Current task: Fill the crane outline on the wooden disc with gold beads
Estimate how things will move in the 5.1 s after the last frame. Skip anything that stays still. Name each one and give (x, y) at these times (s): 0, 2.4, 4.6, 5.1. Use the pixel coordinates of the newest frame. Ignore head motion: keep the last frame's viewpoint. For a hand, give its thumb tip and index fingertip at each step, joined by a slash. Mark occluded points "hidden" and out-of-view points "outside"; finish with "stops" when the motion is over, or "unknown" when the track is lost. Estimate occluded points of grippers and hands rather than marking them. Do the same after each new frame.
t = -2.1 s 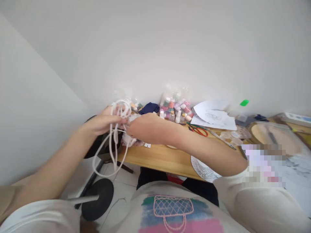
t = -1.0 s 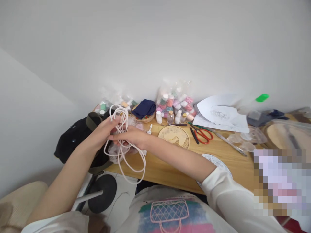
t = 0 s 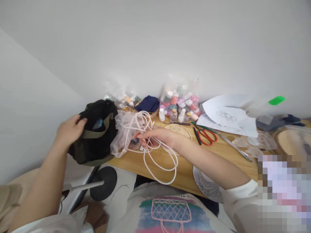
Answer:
black bag with olive straps: hidden (87, 136) (101, 134) (101, 134)
round paper crane pattern: (209, 183) hidden (213, 176) (244, 172)
right hand: (135, 136)/(134, 138) (110, 112)/(112, 117) (220, 202)/(221, 186) (270, 189)/(258, 179)

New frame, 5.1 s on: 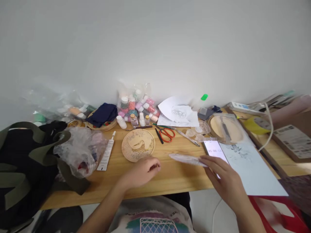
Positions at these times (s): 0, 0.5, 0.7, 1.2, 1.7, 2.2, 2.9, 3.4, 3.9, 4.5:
round paper crane pattern: (188, 160) (177, 154) (176, 155) (171, 154) stops
red-handled scissors: (165, 133) (165, 133) (165, 133) (163, 131) (168, 133) (167, 121) (184, 117) (174, 115) (176, 117) (176, 117)
black tweezers: (159, 136) (159, 136) (159, 136) (159, 136) (159, 136) (159, 136) (159, 136) (159, 136) (157, 131) (176, 126)
left hand: (158, 168)/(158, 172) (158, 156)/(160, 159) (160, 151)/(161, 150) (168, 158)/(168, 151) (166, 159)/(165, 153) (163, 154)/(163, 146) (156, 149)/(158, 144) (156, 148)/(158, 144) (158, 150)/(159, 145) (165, 158)/(163, 146)
right hand: (207, 166)/(200, 161) (185, 167)/(179, 162) (179, 164)/(178, 156) (169, 136)/(167, 133) (173, 136)/(170, 136) (170, 126)/(167, 123) (184, 122)/(187, 116) (173, 115)/(177, 113) (159, 131)/(161, 131) (176, 124)/(179, 125)

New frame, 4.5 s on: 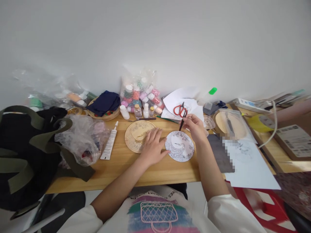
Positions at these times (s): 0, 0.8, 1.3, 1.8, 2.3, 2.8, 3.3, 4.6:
round paper crane pattern: (180, 146) (176, 140) stops
black tweezers: (183, 120) (178, 121) (186, 119) (171, 125) (169, 129) (165, 133) stops
white paper sheet with cutout: (178, 100) (178, 100) (178, 100) (178, 100) (183, 97) (183, 102) (184, 105) (184, 105)
left hand: (169, 151)/(167, 140) (163, 144)/(162, 137) (161, 143)/(164, 140) (162, 134)/(165, 128) (170, 102)/(170, 100) (182, 101)/(182, 103) (175, 115)/(174, 117) (167, 121)/(166, 124)
right hand: (183, 118)/(186, 118) (177, 126)/(177, 121) (185, 122)/(181, 119) (172, 131)/(165, 128) (169, 134)/(162, 129) (165, 137)/(159, 133) stops

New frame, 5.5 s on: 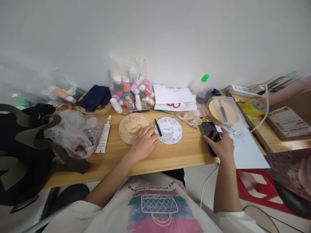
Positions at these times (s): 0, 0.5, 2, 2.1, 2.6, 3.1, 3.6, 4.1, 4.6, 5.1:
left hand: (156, 140)/(157, 138) (155, 139)/(158, 138) (154, 138)/(158, 137) (153, 138)/(158, 137) (153, 138)/(158, 137) (139, 129)/(141, 127) (141, 138)/(143, 131) (141, 138)/(142, 130) (142, 145)/(140, 132) (140, 147)/(137, 133)
right hand: (204, 135)/(220, 128) (204, 136)/(220, 130) (216, 152)/(228, 144) (216, 152)/(228, 144) (211, 142)/(222, 132) (213, 141)/(222, 132) (157, 141)/(154, 135) (156, 139)/(154, 132) (158, 139)/(155, 136) (158, 138)/(155, 137)

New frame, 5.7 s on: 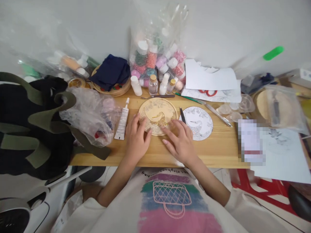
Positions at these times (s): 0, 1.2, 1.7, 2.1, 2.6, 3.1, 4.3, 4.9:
left hand: (150, 129)/(148, 119) (151, 131)/(154, 123) (148, 130)/(149, 119) (148, 130)/(149, 120) (147, 130)/(149, 121) (147, 129)/(148, 121) (147, 129)/(147, 120) (149, 131)/(151, 123)
right hand: (166, 139)/(163, 128) (160, 138)/(159, 124) (153, 137)/(150, 124) (152, 137)/(151, 124) (152, 137)/(150, 123) (152, 136)/(151, 123) (156, 132)/(156, 121) (156, 133)/(152, 124)

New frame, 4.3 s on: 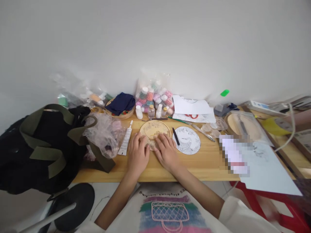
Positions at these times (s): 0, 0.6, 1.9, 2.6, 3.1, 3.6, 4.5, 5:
right hand: (154, 147)/(154, 138) (154, 148)/(150, 141) (151, 148)/(148, 138) (157, 143)/(157, 132) (164, 152)/(163, 140) (164, 153)/(162, 140) (155, 157)/(154, 140) (152, 157)/(151, 140)

